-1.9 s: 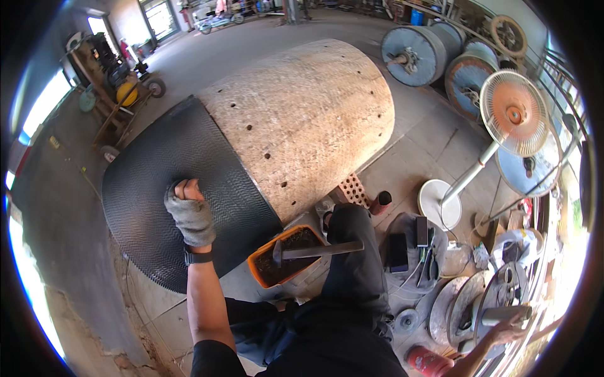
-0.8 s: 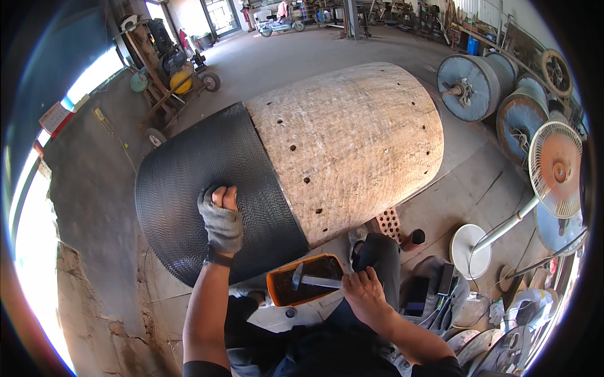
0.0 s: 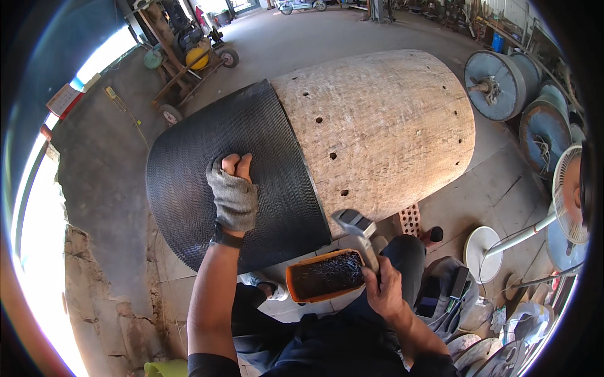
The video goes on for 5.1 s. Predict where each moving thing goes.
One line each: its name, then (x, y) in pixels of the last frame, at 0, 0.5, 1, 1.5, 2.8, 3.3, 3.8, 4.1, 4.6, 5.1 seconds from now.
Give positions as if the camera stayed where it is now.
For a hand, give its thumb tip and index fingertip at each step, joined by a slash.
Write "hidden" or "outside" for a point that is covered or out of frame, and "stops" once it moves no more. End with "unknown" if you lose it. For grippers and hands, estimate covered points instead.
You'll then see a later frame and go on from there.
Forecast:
steel hammer with wooden handle: (363, 241) (362, 224) (351, 219) (352, 216) (355, 219) (387, 228) (354, 219) (348, 212) (365, 216) (383, 246)
large wooden drum half wrapped in black toothed wire: (307, 153) (309, 162) (309, 162) (309, 162) (309, 162) (309, 162) (309, 162) (309, 162) (307, 164) (314, 170)
left hand: (243, 172)/(247, 157) (309, 206)/(314, 190) (312, 205)/(312, 178) (321, 203)/(309, 171) (350, 282)/(344, 282) (344, 271)/(343, 277) (345, 273)/(341, 271) (285, 223)/(285, 216) (276, 205)/(278, 188) (268, 195)/(267, 179)
right hand: (365, 268)/(370, 260) (365, 250)/(370, 241) (357, 243)/(363, 233) (356, 241)/(362, 229) (359, 241)/(364, 238) (361, 239)/(365, 230) (362, 243)/(368, 240) (358, 236)/(365, 230) (364, 236)/(373, 229) (375, 255)/(377, 248)

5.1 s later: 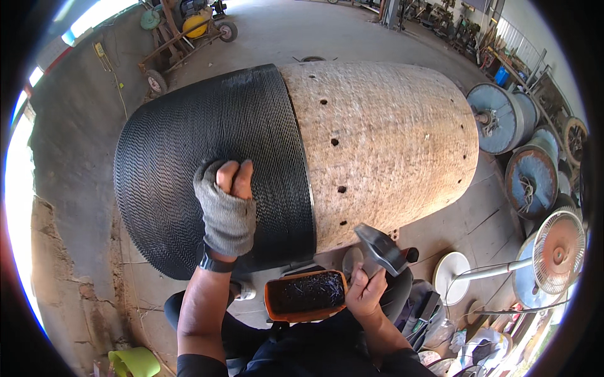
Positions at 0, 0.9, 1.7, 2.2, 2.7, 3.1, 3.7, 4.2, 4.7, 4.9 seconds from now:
steel hammer with wooden handle: (376, 258) (344, 248) (375, 262) (349, 241) (345, 237) (353, 246) (356, 241) (369, 260) (352, 266) (348, 262)
large wooden drum half wrapped in black toothed wire: (298, 162) (299, 169) (299, 169) (299, 169) (299, 169) (299, 169) (298, 172) (299, 178) (305, 184) (305, 184)
left hand: (245, 179)/(248, 159) (314, 226)/(316, 191) (325, 304)/(321, 296) (321, 294)/(315, 296) (292, 251)/(298, 242) (280, 216)/(285, 202) (276, 205)/(278, 191) (261, 193)/(267, 175) (316, 253)/(326, 236) (322, 252)/(322, 226)
right hand: (359, 267)/(362, 259) (344, 269)/(351, 258) (356, 278)/(359, 269) (347, 266)/(346, 263) (344, 260)/(348, 255) (347, 269)/(351, 265) (349, 266)/(356, 265) (361, 280)/(369, 271) (349, 289)/(354, 285) (349, 285)/(354, 278)

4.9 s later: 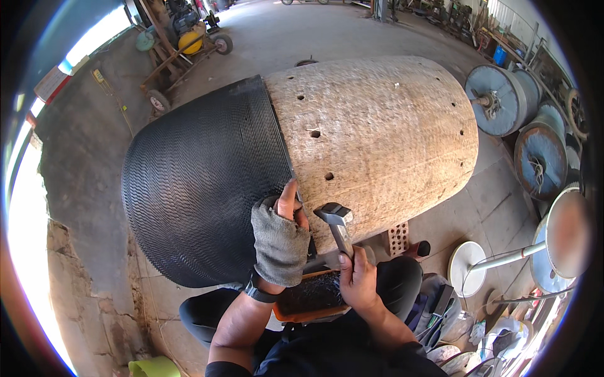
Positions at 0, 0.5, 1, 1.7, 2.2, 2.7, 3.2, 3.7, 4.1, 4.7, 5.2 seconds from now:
steel hammer with wooden handle: (339, 231) (336, 225) (333, 223) (360, 227) (357, 235) (344, 221) (368, 235) (350, 225) (370, 241) (349, 242) (345, 240)
large wooden drum half wrapped in black toothed wire: (297, 162) (297, 162) (297, 162) (297, 162) (297, 162) (297, 162) (297, 162) (295, 167) (298, 168) (302, 176) (302, 176)
left hand: (302, 212)/(294, 179) (302, 212)/(292, 175) (308, 208)/(291, 174) (340, 299)/(337, 294) (337, 287)/(335, 289) (338, 293)/(331, 297) (332, 284)/(329, 282) (255, 211)/(257, 195) (254, 206)/(255, 186) (304, 234)/(307, 212) (304, 228)/(299, 201)
right hand: (341, 257)/(347, 249) (339, 252)/(348, 240) (339, 251)/(348, 245) (346, 249)/(351, 244) (345, 259)/(347, 256) (342, 245)/(348, 241) (353, 255)/(358, 252) (343, 250)/(355, 242) (353, 259)/(359, 251) (349, 264)/(357, 262) (348, 263)/(355, 256)

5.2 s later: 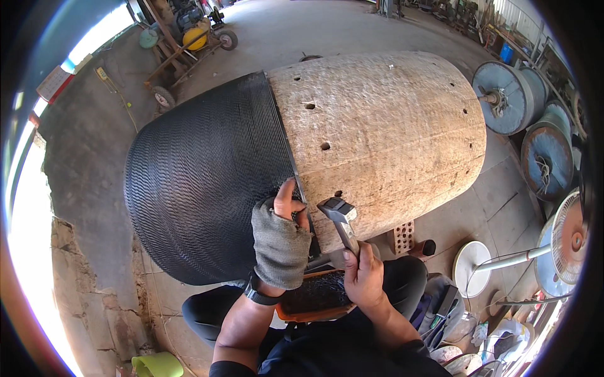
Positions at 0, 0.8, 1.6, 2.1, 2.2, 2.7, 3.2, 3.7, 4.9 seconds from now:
steel hammer with wooden handle: (343, 226) (335, 227) (342, 235) (363, 253) (342, 235) (357, 236) (345, 225) (378, 253) (362, 239)
left hand: (297, 211)/(290, 178) (312, 209)/(292, 176) (338, 301)/(334, 296) (339, 285)/(334, 290) (339, 286)/(335, 292) (334, 284)/(330, 284) (259, 207)/(262, 188) (262, 206)/(263, 185) (253, 189)/(256, 168)
right hand: (345, 252)/(353, 245) (341, 256)/(351, 249) (346, 252)/(355, 247) (347, 260)/(361, 254) (343, 250)/(356, 246) (349, 252)/(360, 247) (350, 249)/(355, 242) (351, 253)/(359, 246) (358, 265)/(363, 261)

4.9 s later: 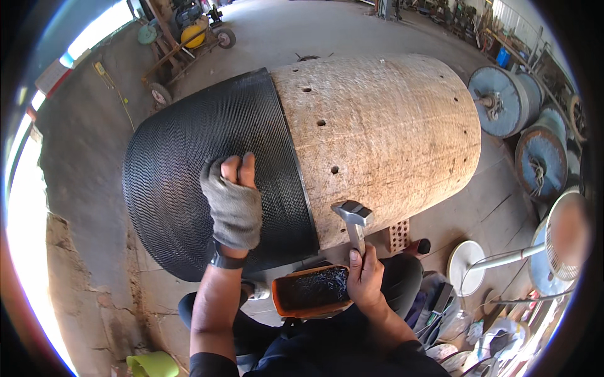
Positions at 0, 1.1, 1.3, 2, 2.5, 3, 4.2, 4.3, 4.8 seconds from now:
steel hammer with wooden handle: (355, 228) (331, 225) (341, 234) (342, 228) (372, 242) (363, 236) (352, 246) (351, 247) (349, 240)
large wooden drum half wrapped in black toothed wire: (300, 158) (303, 162) (303, 162) (303, 162) (303, 162) (304, 163) (307, 174) stops
left hand: (247, 175)/(250, 153) (311, 219)/(294, 184) (322, 259)/(319, 235) (351, 290)/(341, 289) (339, 291)/(331, 282) (269, 216)/(270, 202) (310, 241)/(315, 219) (320, 243)/(319, 214) (326, 247)/(307, 217)
right hand: (352, 254)/(356, 251) (341, 256)/(349, 248) (341, 256)/(349, 249) (345, 256)/(350, 249) (351, 256)/(358, 260) (351, 258)/(359, 255) (352, 270)/(360, 266) (352, 270)/(359, 266) (353, 266)/(360, 261)

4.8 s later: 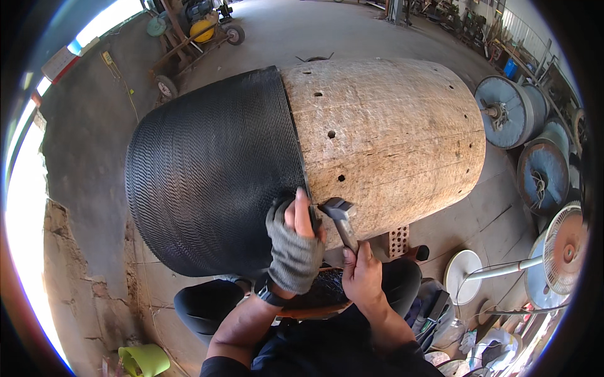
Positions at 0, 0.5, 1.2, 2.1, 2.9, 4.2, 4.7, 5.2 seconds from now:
steel hammer with wooden handle: (343, 224) (389, 235) (361, 206) (402, 231) (351, 222) (374, 243) (350, 244) (349, 243)
large wooden drum half wrapped in black toothed wire: (305, 158) (305, 158) (305, 158) (305, 158) (305, 158) (304, 167) (316, 172) (316, 172)
left hand: (317, 228)/(298, 190) (340, 292)/(330, 292) (340, 296)/(335, 285) (257, 177)/(255, 160) (255, 171)/(253, 155) (243, 155)/(244, 136) (311, 232)/(316, 217) (323, 228)/(320, 198)
right hand: (346, 253)/(354, 248) (369, 253)/(363, 258) (365, 237)/(372, 241) (381, 255)/(375, 256) (349, 245)/(358, 241) (356, 258)/(368, 249) (348, 267)/(358, 263) (347, 265)/(355, 256)

